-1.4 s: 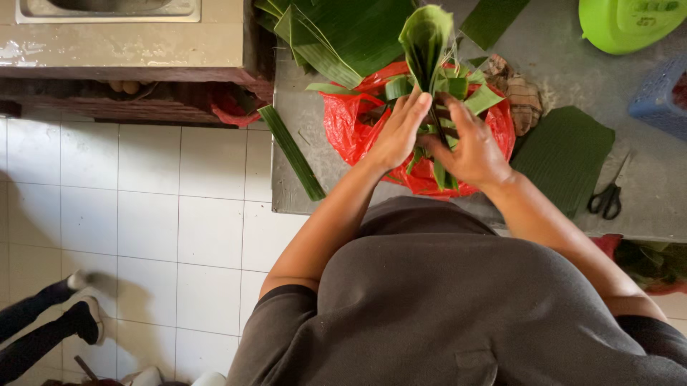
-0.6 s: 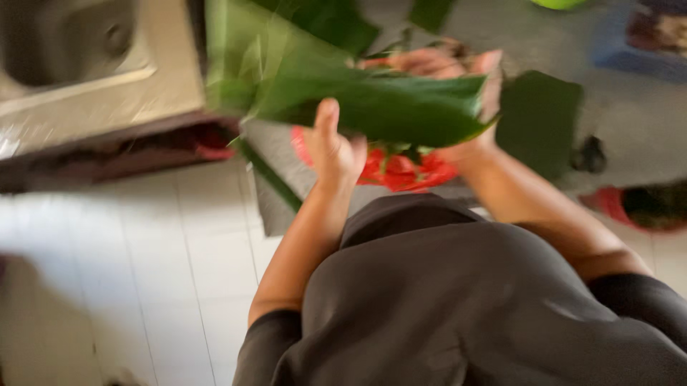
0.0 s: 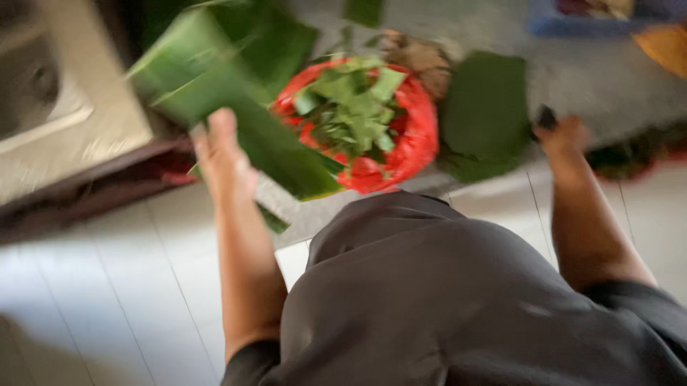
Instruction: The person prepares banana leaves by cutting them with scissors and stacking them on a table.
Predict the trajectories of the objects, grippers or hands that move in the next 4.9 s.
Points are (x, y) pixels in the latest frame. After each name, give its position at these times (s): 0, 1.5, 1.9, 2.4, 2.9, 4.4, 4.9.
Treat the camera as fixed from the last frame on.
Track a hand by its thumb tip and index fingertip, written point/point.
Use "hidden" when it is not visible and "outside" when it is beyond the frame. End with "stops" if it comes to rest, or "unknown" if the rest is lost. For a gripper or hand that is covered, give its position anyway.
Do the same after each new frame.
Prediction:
bunch of banana leaf sheets: (234, 107) (287, 181) (314, 185) (340, 192) (340, 194) (302, 159) (297, 168)
black-handled scissors: (546, 116) (386, 144) (389, 149) (399, 160) (396, 163) (421, 124) (405, 127)
left hand: (216, 114)/(204, 101) (290, 168)/(288, 141) (320, 169)/(318, 149) (358, 164)/(354, 141) (357, 166)/(362, 154) (299, 138)/(303, 117) (314, 153)/(312, 120)
right hand: (524, 127)/(561, 121) (399, 189)/(389, 153) (391, 186)/(391, 150) (387, 181)/(388, 162) (385, 177)/(393, 173) (434, 176)/(412, 130) (415, 173)/(419, 139)

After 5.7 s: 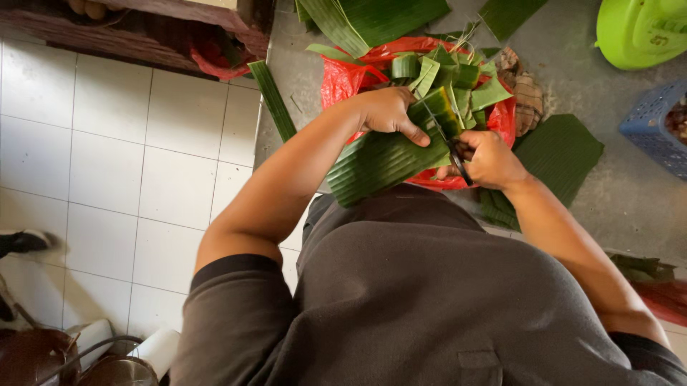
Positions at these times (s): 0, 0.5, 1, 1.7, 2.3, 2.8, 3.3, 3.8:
bunch of banana leaf sheets: (386, 152) (393, 116) (398, 119) (420, 115) (419, 125) (406, 130) (394, 140) (404, 111)
black-handled scissors: (451, 148) (468, 140) (459, 128) (478, 114) (493, 113) (470, 138) (455, 144) (484, 141)
left hand: (424, 146)/(425, 116) (422, 93)/(404, 80) (430, 85)/(410, 84) (444, 173)/(469, 158) (430, 93)/(431, 75) (430, 102)/(424, 77) (422, 116)/(417, 96) (357, 56)/(419, 47)
right hand: (441, 174)/(457, 161) (450, 165)/(452, 150) (442, 163)/(457, 144) (483, 123)/(450, 127) (459, 149)/(468, 128) (451, 176)/(469, 152) (439, 165)/(450, 156) (462, 172)/(442, 134)

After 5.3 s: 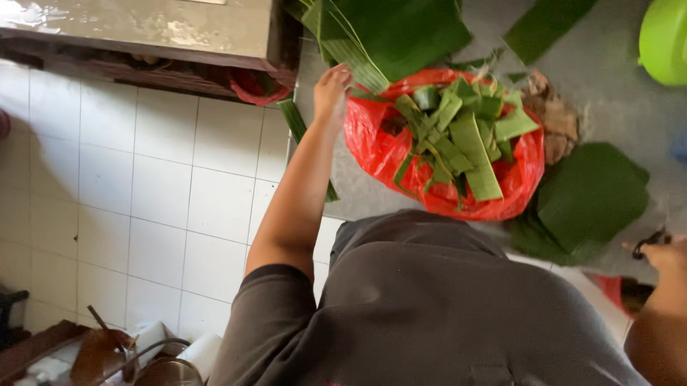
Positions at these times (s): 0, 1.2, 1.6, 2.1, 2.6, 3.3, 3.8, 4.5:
black-handled scissors: (651, 242) (656, 191) (643, 188) (650, 188) (671, 210) (648, 202) (637, 245) (523, 187)
bunch of banana leaf sheets: (392, 38) (392, 38) (392, 38) (459, 7) (444, 24) (418, 112) stops
left hand: (344, 69)/(347, 60) (392, 8)/(365, 3) (392, 13)/outside (433, 8)/outside (419, 7)/(413, 5) (372, 126)/(362, 121) (359, 141)/(324, 124) (512, 202)/(516, 139)
right hand: (643, 229)/(669, 224) (591, 198)/(636, 214) (587, 190)/(629, 207) (594, 196)/(631, 208) (627, 199)/(646, 208) (609, 231)/(628, 232) (623, 242)/(641, 247) (522, 208)/(537, 211)

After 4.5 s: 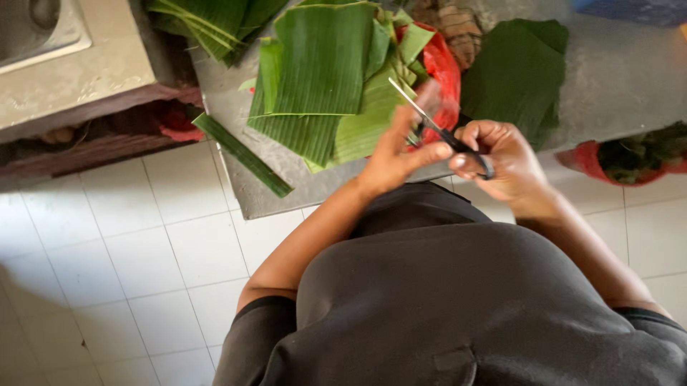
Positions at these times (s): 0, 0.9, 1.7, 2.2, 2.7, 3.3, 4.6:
black-handled scissors: (445, 134) (573, 98) (608, 104) stops
bunch of banana leaf sheets: (327, 84) (327, 84) (325, 96) (327, 91) (331, 87) (317, 79) (380, 41)
left hand: (443, 152)/(423, 87) (378, 124)/(362, 90) (287, 78)/(284, 71) (281, 124)/(261, 111) (289, 125)/(261, 118) (288, 106)/(273, 97) (321, 116)/(312, 94)
right hand: (455, 154)/(471, 151) (530, 120)/(544, 105) (350, 52)/(333, 42) (347, 82)/(334, 63) (356, 98)/(332, 81) (315, 108)/(302, 93) outside

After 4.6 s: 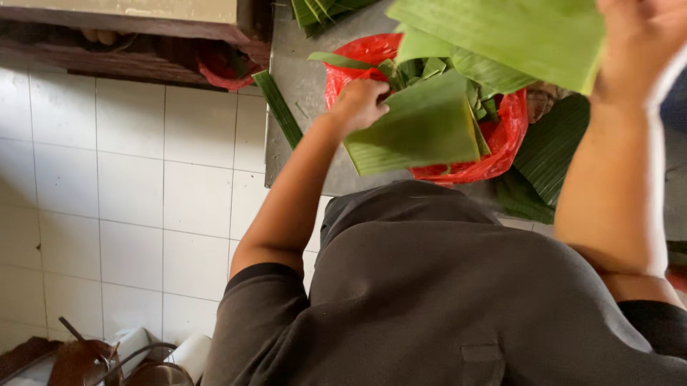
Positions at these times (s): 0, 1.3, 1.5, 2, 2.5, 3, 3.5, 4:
bunch of banana leaf sheets: (483, 59) (439, 49) (442, 55) (444, 81) (435, 78) (418, 69) (478, 82) (434, 41)
left hand: (389, 110)/(387, 87) (383, 105)/(389, 83) (374, 114)/(391, 85) (384, 120)/(393, 97) (388, 106)/(398, 100) (405, 86)/(431, 81) (435, 66)/(453, 50) (440, 93)/(429, 44)
right hand: (611, 6)/(611, 24) (515, 100)/(514, 79) (511, 100)/(514, 77) (487, 116)/(488, 87) (487, 91)/(489, 84) (429, 137)/(445, 83) (514, 70)/(488, 64) (580, 68)/(505, 47)

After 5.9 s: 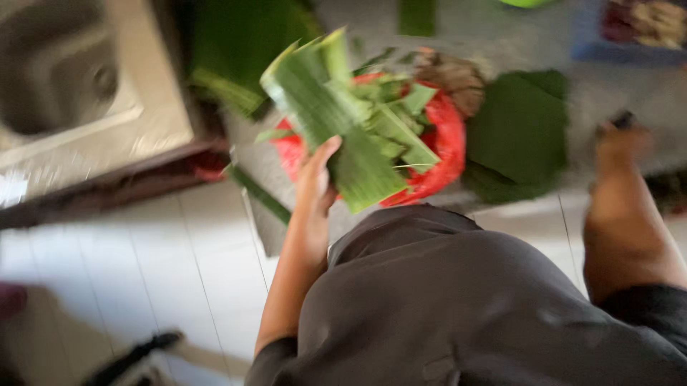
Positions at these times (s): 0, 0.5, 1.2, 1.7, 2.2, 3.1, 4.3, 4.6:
black-handled scissors: (624, 121) (540, 136) (409, 160) (385, 143) (368, 118) (398, 96) (411, 140) (411, 149)
bunch of banana leaf sheets: (335, 123) (317, 126) (340, 138) (346, 145) (353, 155) (350, 110) (331, 181) (347, 189)
left hand: (333, 141)/(329, 128) (326, 144)/(310, 121) (346, 148)/(328, 134) (353, 156)/(336, 142) (361, 166)/(348, 147) (299, 121)/(284, 98) (341, 169)/(338, 142) (363, 175)/(349, 145)

